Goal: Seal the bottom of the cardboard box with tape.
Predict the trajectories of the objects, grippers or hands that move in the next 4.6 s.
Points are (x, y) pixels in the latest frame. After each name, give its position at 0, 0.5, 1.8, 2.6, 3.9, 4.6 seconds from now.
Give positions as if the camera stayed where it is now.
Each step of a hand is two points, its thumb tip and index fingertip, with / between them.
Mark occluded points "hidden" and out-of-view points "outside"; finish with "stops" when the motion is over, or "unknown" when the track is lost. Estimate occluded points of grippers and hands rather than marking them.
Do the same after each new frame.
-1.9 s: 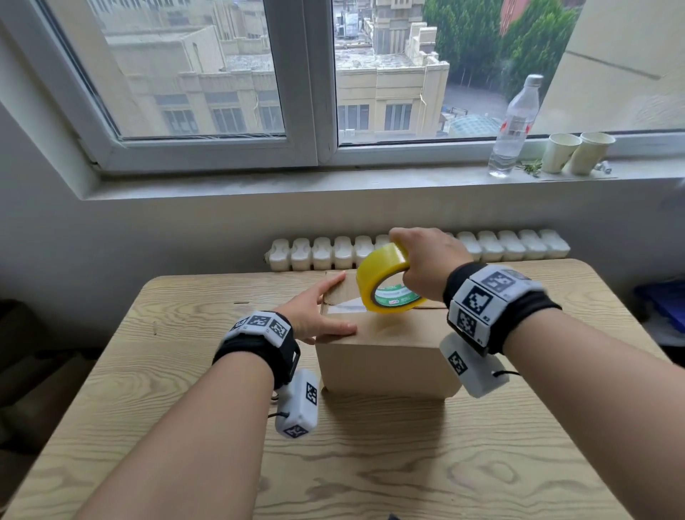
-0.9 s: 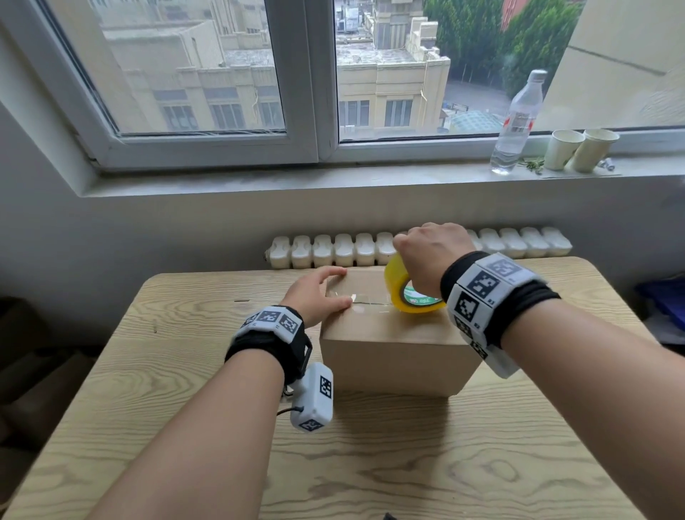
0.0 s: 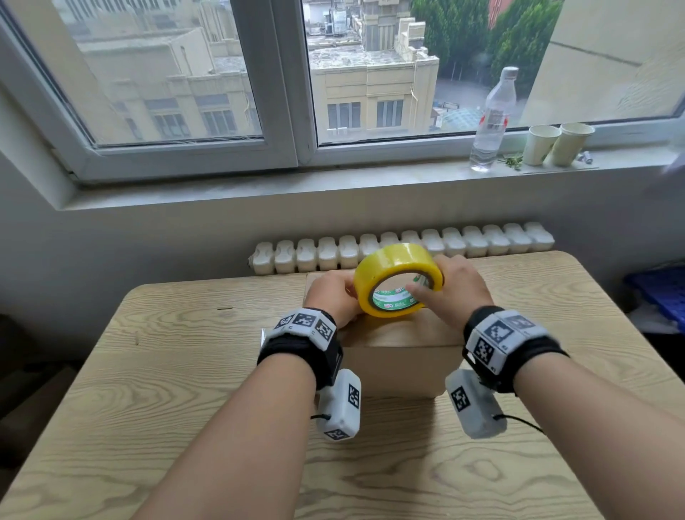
yellow tape roll: (398, 280) (413, 280) (437, 278) (460, 274) (497, 303) (480, 311)
cardboard box: (387, 343) (395, 341) (397, 338) (396, 331) (389, 330) (384, 330)
left hand: (367, 304)/(363, 306) (375, 307)/(363, 305) (403, 299)/(399, 306) (415, 303)/(398, 305) (454, 296)/(435, 300) (458, 360)/(457, 286)
right hand: (407, 284)/(422, 279) (435, 277)/(438, 270) (437, 287)/(456, 287) (480, 271)/(486, 266) (506, 309)/(515, 304) (462, 318)/(478, 326)

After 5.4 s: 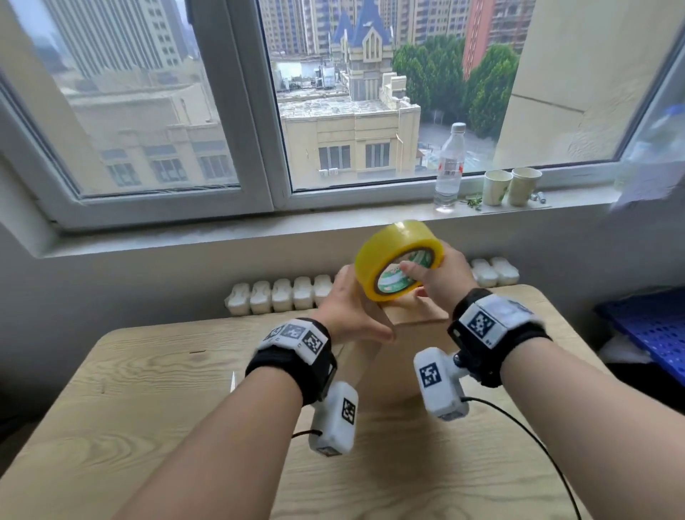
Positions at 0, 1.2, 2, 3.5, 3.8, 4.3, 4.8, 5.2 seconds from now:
yellow tape roll: (398, 261) (382, 305) (385, 314) (368, 337) stops
cardboard box: (398, 338) (403, 357) (399, 362) (402, 352) stops
black-handled scissors: (233, 383) (233, 383) (233, 383) (233, 383) (233, 383) (233, 383) (240, 436) (276, 446)
left hand: (392, 336)/(374, 275) (371, 361)/(343, 316) (368, 352)/(348, 322) (298, 384)/(310, 343) (256, 407)/(266, 378) (184, 446)/(194, 427) (193, 455)/(203, 439) (217, 437)/(228, 422)
right hand: (400, 263)/(410, 254) (387, 299)/(393, 301) (380, 310)/(398, 302) (355, 388)/(356, 407) (320, 420)/(326, 441) (235, 429)/(233, 434) (237, 449)/(247, 439) (270, 453)/(280, 443)

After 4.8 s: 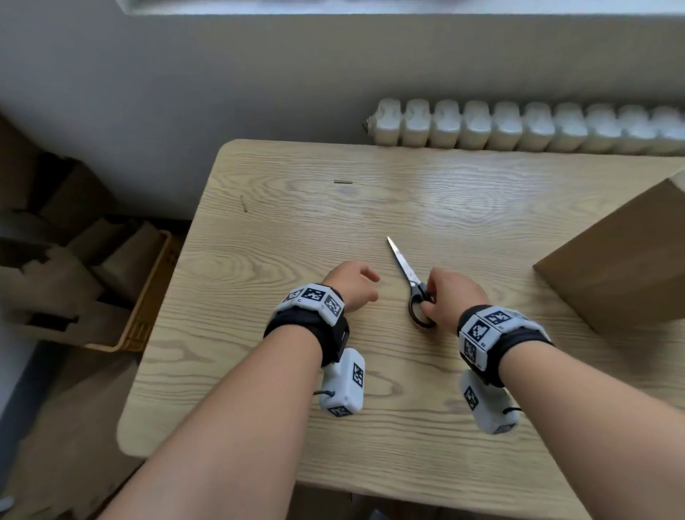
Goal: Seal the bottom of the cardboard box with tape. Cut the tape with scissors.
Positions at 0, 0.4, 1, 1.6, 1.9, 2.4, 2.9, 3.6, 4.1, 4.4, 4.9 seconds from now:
yellow tape roll: outside outside outside outside outside outside outside outside (435, 189) (359, 238) (368, 251)
black-handled scissors: (414, 285) (467, 305) outside outside outside outside outside outside (590, 249) (465, 277) (438, 302)
left hand: (375, 296)/(379, 281) (413, 285)/(418, 271) outside outside outside outside outside outside (476, 194)/(447, 174) (381, 249)/(366, 233) (389, 263)/(374, 247)
right hand: (422, 299)/(431, 291) (471, 313)/(480, 305) outside outside outside outside outside outside (591, 261)/(574, 239) (485, 296)/(465, 280) (454, 313)/(440, 306)

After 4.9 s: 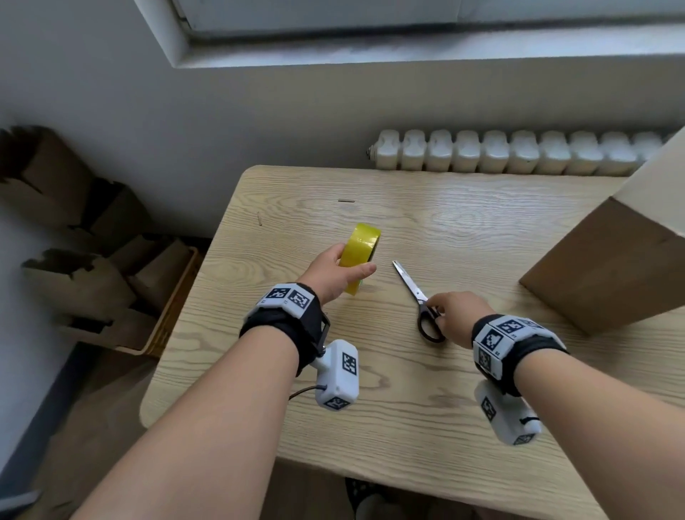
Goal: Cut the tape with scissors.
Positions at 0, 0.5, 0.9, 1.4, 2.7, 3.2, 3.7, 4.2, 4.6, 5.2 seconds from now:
yellow tape roll: (360, 256) (430, 218) (565, 168) outside outside outside outside outside outside outside
black-handled scissors: (421, 302) (468, 325) stops
left hand: (374, 264)/(363, 251) (453, 225)/(437, 209) (597, 180)/(578, 163) outside outside outside outside (607, 94)/(631, 92) (622, 81)/(603, 94) (610, 94)/(593, 105)
right hand: (436, 313)/(426, 309) (581, 238)/(555, 231) outside outside outside outside outside outside outside outside

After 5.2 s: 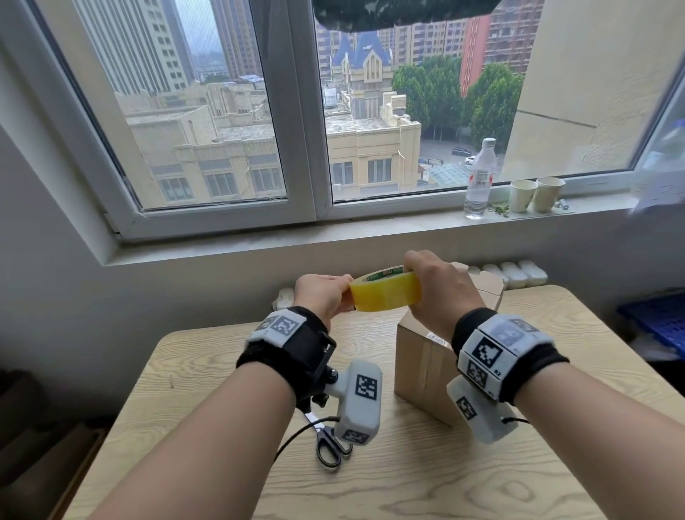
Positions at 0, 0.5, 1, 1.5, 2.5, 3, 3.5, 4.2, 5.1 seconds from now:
yellow tape roll: (386, 289) (388, 285) (393, 297) (381, 320) (385, 338) (383, 322) (384, 311) (394, 323) (399, 320)
left hand: (352, 280)/(352, 283) (351, 272)/(353, 275) (364, 281)/(372, 287) (357, 310)/(372, 308) (370, 311)/(365, 310) (360, 311)/(367, 311) (352, 326)/(366, 288) (373, 324)/(383, 289) (375, 325)/(379, 289)
right hand: (419, 287)/(408, 280) (420, 286)/(409, 274) (406, 325)/(393, 296) (393, 331)/(394, 312) (381, 347)/(386, 329) (377, 337)/(388, 318) (388, 330)/(391, 307) (405, 307)/(394, 308) (409, 301)/(399, 306)

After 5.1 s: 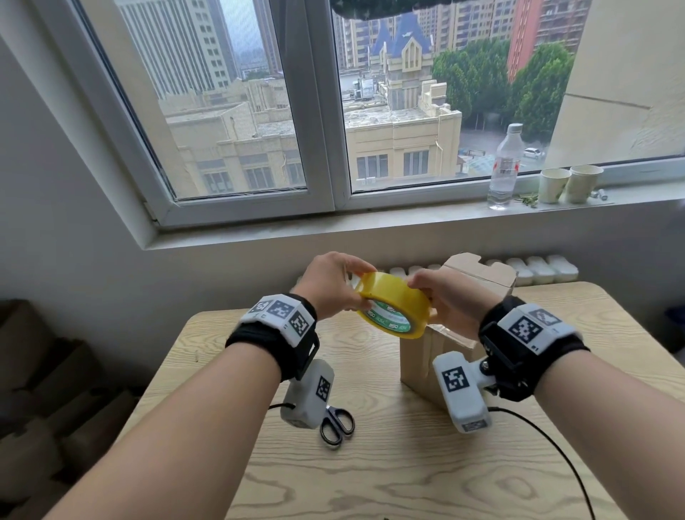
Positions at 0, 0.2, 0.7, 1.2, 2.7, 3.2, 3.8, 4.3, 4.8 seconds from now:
yellow tape roll: (393, 305) (390, 304) (384, 305) (380, 325) (362, 334) (369, 366) (339, 365) (326, 367) (332, 340)
left hand: (368, 308)/(375, 274) (367, 299)/(376, 268) (358, 285)/(364, 279) (346, 300)/(350, 302) (342, 314)/(340, 313) (348, 345)/(347, 335) (329, 322)/(326, 330) (309, 282)/(307, 284) (308, 236)/(303, 240)
right hand: (401, 286)/(395, 291) (394, 300)/(383, 287) (361, 281)/(379, 277) (352, 309)/(367, 302) (351, 344)/(358, 314) (352, 374)/(361, 345) (330, 378)/(339, 383) (322, 352)/(316, 368) (328, 313)/(330, 329)

